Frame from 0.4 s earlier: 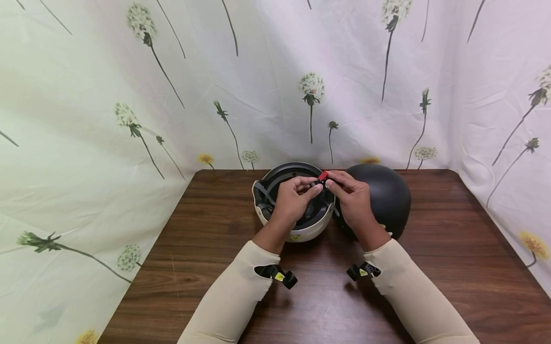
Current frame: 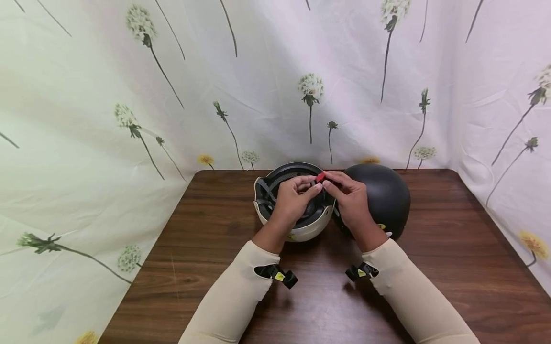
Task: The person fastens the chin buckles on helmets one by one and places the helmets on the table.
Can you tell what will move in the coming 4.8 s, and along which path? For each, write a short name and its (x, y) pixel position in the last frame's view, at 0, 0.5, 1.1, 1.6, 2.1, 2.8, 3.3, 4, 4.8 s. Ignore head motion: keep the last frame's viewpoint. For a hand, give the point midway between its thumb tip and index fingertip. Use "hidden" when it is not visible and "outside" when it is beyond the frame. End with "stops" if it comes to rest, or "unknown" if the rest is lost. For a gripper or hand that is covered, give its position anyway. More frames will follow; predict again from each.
left hand: (309, 182) (307, 183) (296, 181) (291, 184) (297, 189) (296, 195) (296, 203) (291, 213) (283, 217)
right hand: (312, 178) (311, 178) (309, 178) (307, 184) (309, 184) (311, 186) (316, 190) (315, 195) (313, 199)

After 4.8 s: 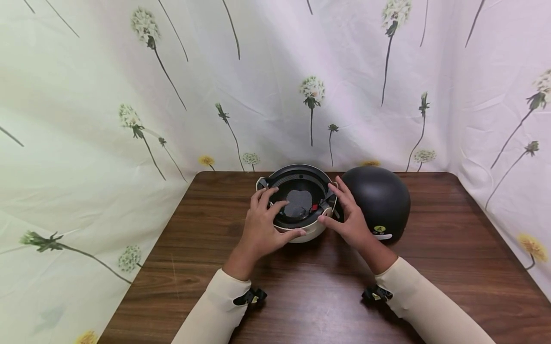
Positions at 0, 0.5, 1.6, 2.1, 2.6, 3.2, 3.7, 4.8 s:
left hand: (285, 218) (283, 221) (280, 216) (276, 214) (273, 214) (270, 213) stops

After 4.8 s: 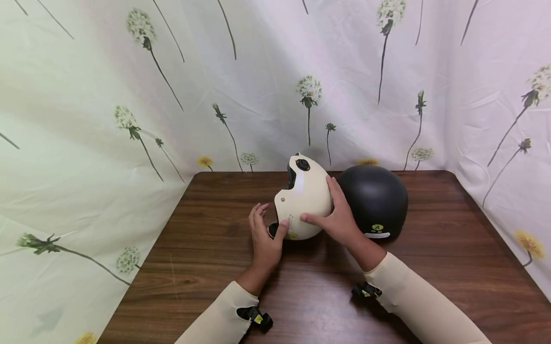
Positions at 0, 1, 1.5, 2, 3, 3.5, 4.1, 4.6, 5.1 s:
cream helmet: (304, 199) (303, 198) (305, 198) (303, 197) (300, 197) (293, 197) (290, 196) stops
left hand: (266, 211) (264, 209) (264, 205) (263, 199) (265, 199) (253, 197) (245, 200) (250, 202) (257, 201)
right hand: (304, 193) (304, 196) (305, 199) (304, 199) (305, 200) (303, 204) (299, 201) (298, 204) (295, 205)

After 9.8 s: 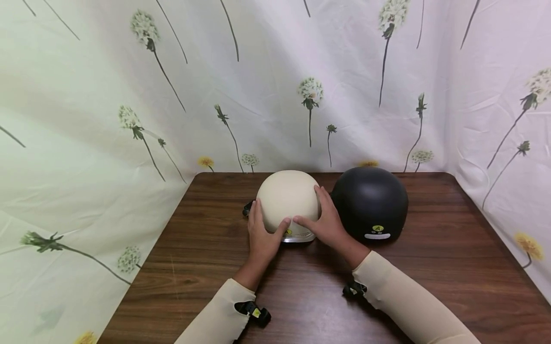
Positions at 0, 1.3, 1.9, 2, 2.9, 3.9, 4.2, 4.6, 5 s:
left hand: (262, 207) (282, 208) (306, 211) (310, 210) (335, 213) (341, 209) stops
right hand: (295, 201) (311, 203) (328, 203) (336, 202) (382, 202) (393, 199) (391, 202) (389, 205) (389, 206)

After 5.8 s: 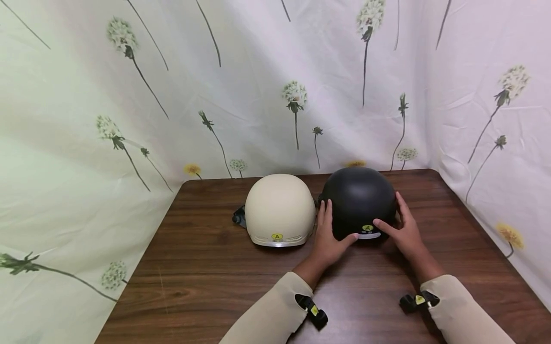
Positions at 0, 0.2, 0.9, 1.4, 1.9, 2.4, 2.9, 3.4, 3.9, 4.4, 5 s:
black helmet: (359, 204) (359, 204) (362, 203) (363, 202) (366, 201) stops

